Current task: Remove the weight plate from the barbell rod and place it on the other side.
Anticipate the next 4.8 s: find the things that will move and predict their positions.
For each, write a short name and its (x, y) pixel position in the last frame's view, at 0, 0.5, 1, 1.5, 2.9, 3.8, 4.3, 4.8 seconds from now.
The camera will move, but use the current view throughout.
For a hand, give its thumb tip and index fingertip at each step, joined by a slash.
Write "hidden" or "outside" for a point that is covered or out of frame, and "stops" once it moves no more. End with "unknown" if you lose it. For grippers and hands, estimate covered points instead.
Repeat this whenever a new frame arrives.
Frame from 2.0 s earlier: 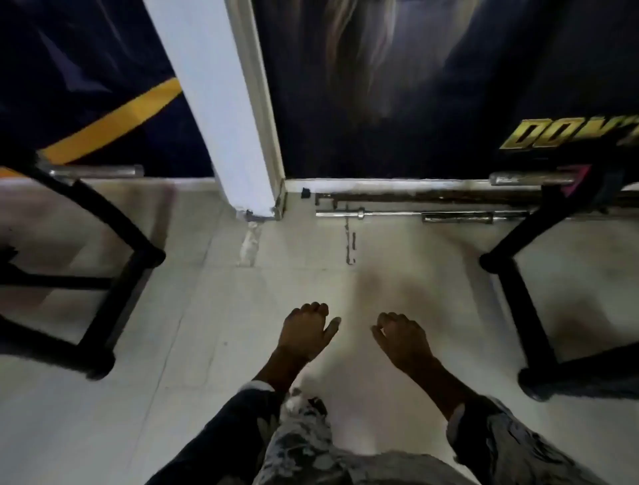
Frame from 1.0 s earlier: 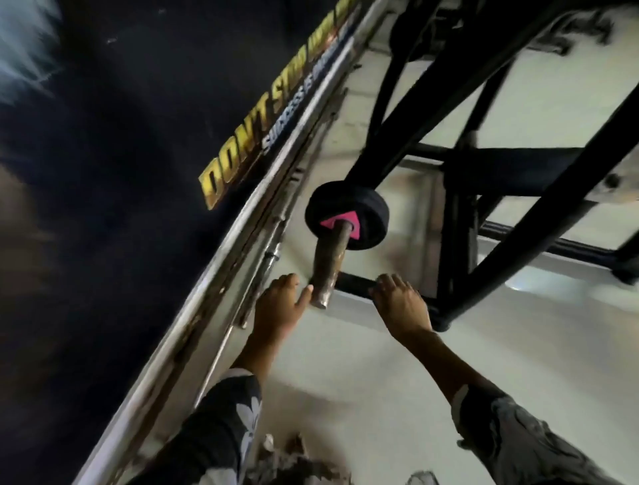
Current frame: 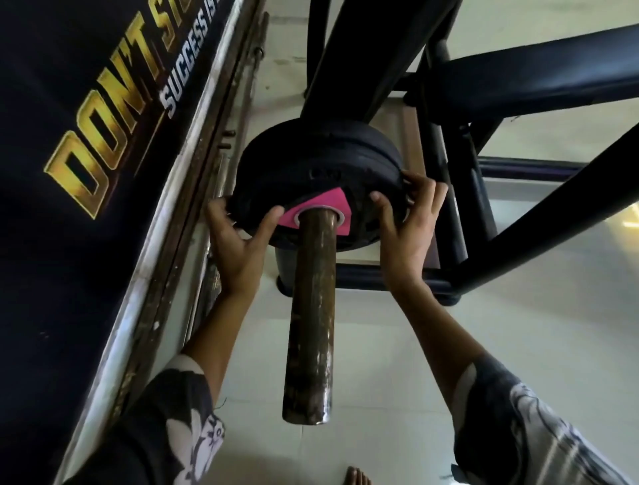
black weight plate with pink triangle: (318, 205) (317, 274) outside hidden hidden hidden hidden hidden
left hand: (277, 209)/(241, 197) (273, 258)/(257, 240) outside unknown
right hand: (374, 188)/(400, 174) (371, 266)/(386, 257) outside unknown

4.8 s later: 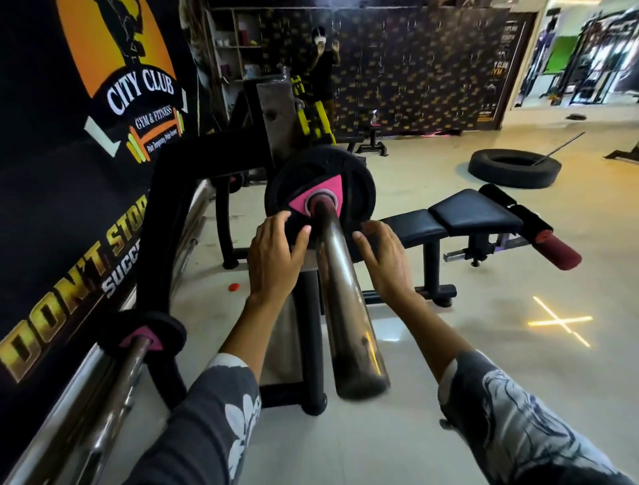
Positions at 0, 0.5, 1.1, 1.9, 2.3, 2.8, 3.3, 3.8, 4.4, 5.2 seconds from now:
black weight plate with pink triangle: (143, 337) (143, 337) (143, 337) (138, 332) (118, 352) outside outside outside (399, 414) (334, 226)
left hand: (306, 228)/(290, 216) outside outside (120, 330)/(116, 327) (100, 343)/(96, 339) outside outside (303, 407)/(294, 398) (301, 353)/(278, 334) (293, 199)/(279, 199)
right hand: (354, 234)/(360, 233) outside (97, 470)/(118, 467) (154, 324)/(164, 318) (144, 333)/(157, 337) (67, 459)/(88, 453) outside (456, 386)/(460, 390) (448, 333)/(450, 353) (366, 195)/(374, 202)

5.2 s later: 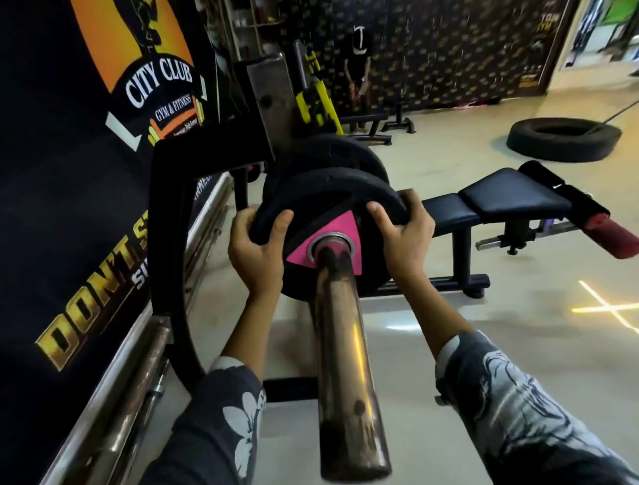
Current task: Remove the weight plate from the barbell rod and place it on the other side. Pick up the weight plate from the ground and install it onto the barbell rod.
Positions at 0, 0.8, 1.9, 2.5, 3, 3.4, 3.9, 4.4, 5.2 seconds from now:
black weight plate with pink triangle: (332, 240) (322, 200) (352, 359) hidden hidden hidden hidden hidden hidden
left hand: (283, 208)/(269, 207) (288, 173)/(278, 173) outside outside outside outside outside outside (573, 118)/(565, 120)
right hand: (372, 198)/(385, 203) (359, 165)/(373, 159) outside outside outside outside outside outside (576, 116)/(573, 119)

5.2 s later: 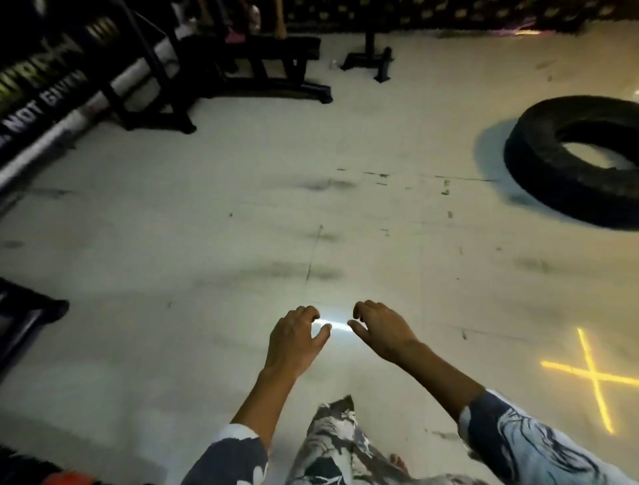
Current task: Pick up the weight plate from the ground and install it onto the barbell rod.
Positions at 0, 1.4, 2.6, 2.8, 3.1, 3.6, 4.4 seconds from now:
left hand: (330, 324)/(320, 316) (96, 81)/(94, 86) outside outside outside outside outside
right hand: (350, 317)/(357, 312) (102, 70)/(110, 75) outside outside outside outside outside

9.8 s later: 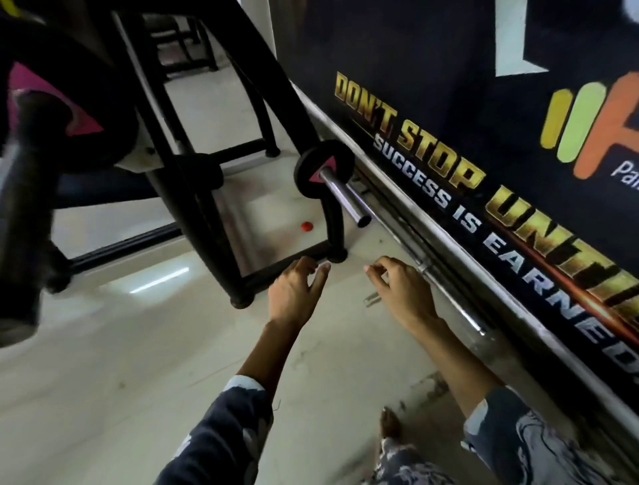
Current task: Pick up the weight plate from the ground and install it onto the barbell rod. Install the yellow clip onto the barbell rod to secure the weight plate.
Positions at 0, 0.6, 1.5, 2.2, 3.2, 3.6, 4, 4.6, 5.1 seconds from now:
black weight plate with pink triangle: (324, 170) (324, 170) (345, 193) (393, 248) outside outside outside (19, 105) outside
left hand: (326, 263)/(317, 267) (319, 170)/(296, 168) (333, 183)/(324, 188) (358, 245)/(351, 251) outside outside outside outside outside
right hand: (368, 264)/(374, 268) (345, 160)/(355, 153) (362, 179)/(364, 173) (430, 208)/(420, 220) outside/(57, 276) outside/(65, 190) (18, 95)/(77, 108) (49, 57)/(84, 51) outside

